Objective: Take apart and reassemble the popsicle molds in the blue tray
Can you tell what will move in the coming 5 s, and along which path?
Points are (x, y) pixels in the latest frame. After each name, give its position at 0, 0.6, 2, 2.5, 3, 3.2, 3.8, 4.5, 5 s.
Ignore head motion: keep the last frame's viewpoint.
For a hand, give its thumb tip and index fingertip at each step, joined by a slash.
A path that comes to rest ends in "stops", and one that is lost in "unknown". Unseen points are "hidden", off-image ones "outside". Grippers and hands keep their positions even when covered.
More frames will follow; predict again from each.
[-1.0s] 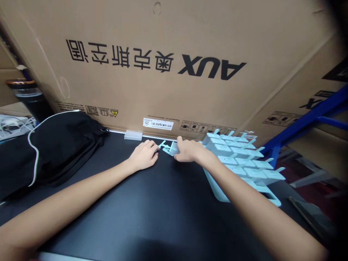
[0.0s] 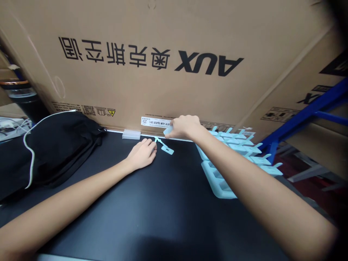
translucent popsicle mold cup: (171, 131) (168, 143) (169, 153) (164, 171) (133, 151) (133, 146) (132, 141) stops
translucent popsicle mold cup: (239, 183) (239, 183) (239, 183) (239, 183) (239, 183) (239, 183) (238, 181) (244, 185) (196, 187)
light blue mold lid: (168, 131) (165, 139) stops
light blue mold lid: (244, 179) (244, 179) (244, 179) (244, 179) (244, 179) (243, 178) (241, 176) (249, 180) (189, 181)
light blue popsicle stick: hidden hidden hidden hidden hidden hidden hidden (255, 178) (181, 173)
left hand: (154, 151)/(154, 152) (151, 151)/(155, 150) (158, 155)/(160, 153) (160, 181)/(169, 167) (125, 155)/(131, 147) (125, 152)/(130, 144) (129, 147)/(129, 138) (162, 163)/(165, 154) (163, 167)/(168, 151)
right hand: (165, 136)/(172, 128) (166, 149)/(172, 140) (168, 158)/(169, 144) (162, 178)/(164, 158) (177, 189)/(176, 168) (221, 190)/(229, 186) (222, 183)/(244, 187) (223, 182)/(242, 189) (192, 193)/(192, 176)

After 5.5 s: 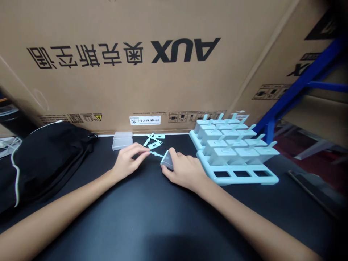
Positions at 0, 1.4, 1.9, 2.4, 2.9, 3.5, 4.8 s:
translucent popsicle mold cup: (169, 162) (171, 164) (169, 166) (155, 179) (121, 162) (122, 155) (121, 149)
light blue mold lid: (165, 158) (155, 154) stops
light blue popsicle stick: (156, 154) (154, 144) stops
left hand: (149, 153)/(150, 151) (153, 160)/(156, 157) (148, 152)/(150, 153) (153, 190)/(157, 178) (115, 172)/(118, 165) (123, 154)/(122, 150) (123, 152)/(120, 145)
right hand: (164, 165)/(171, 157) (164, 169)/(173, 162) (164, 173)/(168, 157) (158, 188)/(154, 168) (225, 183)/(219, 176) (251, 160)/(266, 162) unknown

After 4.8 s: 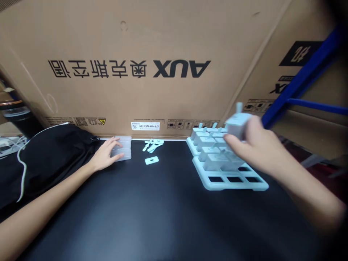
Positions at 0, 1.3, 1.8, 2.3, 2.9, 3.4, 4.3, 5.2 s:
translucent popsicle mold cup: hidden (153, 153) (153, 157) (136, 140) (128, 137) (118, 138) stops
left hand: (124, 155)/(121, 149) (124, 156)/(122, 149) (124, 156)/(122, 149) (123, 156)/(121, 149) (120, 151)/(117, 140) (116, 146)/(109, 137) (109, 136)/(108, 137) (113, 136)/(109, 135)

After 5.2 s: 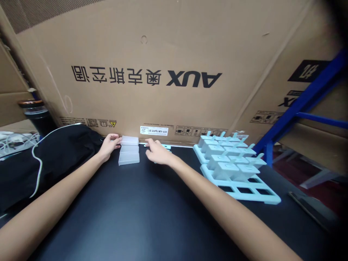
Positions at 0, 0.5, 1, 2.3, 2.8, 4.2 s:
translucent popsicle mold cup: (245, 173) (245, 173) (246, 172) (247, 140) (166, 139) (126, 146)
light blue mold lid: (249, 168) (249, 168) (248, 167) (242, 132) (163, 137) hidden
left hand: (122, 137)/(118, 136) (117, 135)/(116, 136) (132, 161)/(134, 156) (131, 157)/(131, 153) (133, 159)/(132, 153) (117, 141)/(115, 145)
right hand: (147, 152)/(145, 142) (254, 170)/(277, 162) (233, 174)/(246, 183) (234, 147)/(246, 137) (164, 146)/(166, 135) (128, 151)/(128, 143)

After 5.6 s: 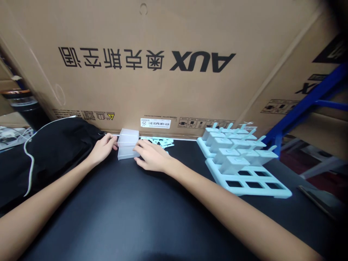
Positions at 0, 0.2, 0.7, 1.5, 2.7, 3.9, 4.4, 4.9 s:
translucent popsicle mold cup: (232, 165) (232, 165) (232, 165) (243, 163) (168, 136) (148, 139) (128, 142) (125, 145)
light blue mold lid: (237, 160) (237, 160) (237, 160) (249, 157) (164, 136) hidden hidden hidden
left hand: (117, 137)/(117, 142) (114, 135)/(112, 142) (134, 166)/(132, 169) (137, 159)/(141, 152) (147, 171)/(149, 171) (148, 175)/(150, 173) (150, 183)/(152, 181) (151, 189)/(152, 186)
right hand: (136, 158)/(136, 154) (156, 151)/(151, 145) (235, 167)/(247, 165) (226, 165)/(244, 173) (163, 142)/(168, 134) (156, 143)/(148, 138) (131, 153)/(131, 144) (122, 158)/(122, 141)

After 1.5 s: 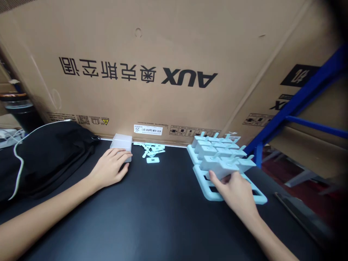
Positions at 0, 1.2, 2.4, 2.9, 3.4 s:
translucent popsicle mold cup: (223, 170) (159, 143) (140, 145) (120, 147) (117, 150)
light blue mold lid: (228, 165) (156, 143) hidden hidden hidden
left hand: (127, 164)/(133, 157) (136, 176)/(138, 176) (138, 180)/(140, 179) (139, 188)/(141, 186) (139, 193)/(141, 191)
right hand: (210, 172)/(225, 180) (154, 149)/(160, 140) (147, 149)/(140, 144) (122, 159)/(123, 149) (113, 163)/(114, 147)

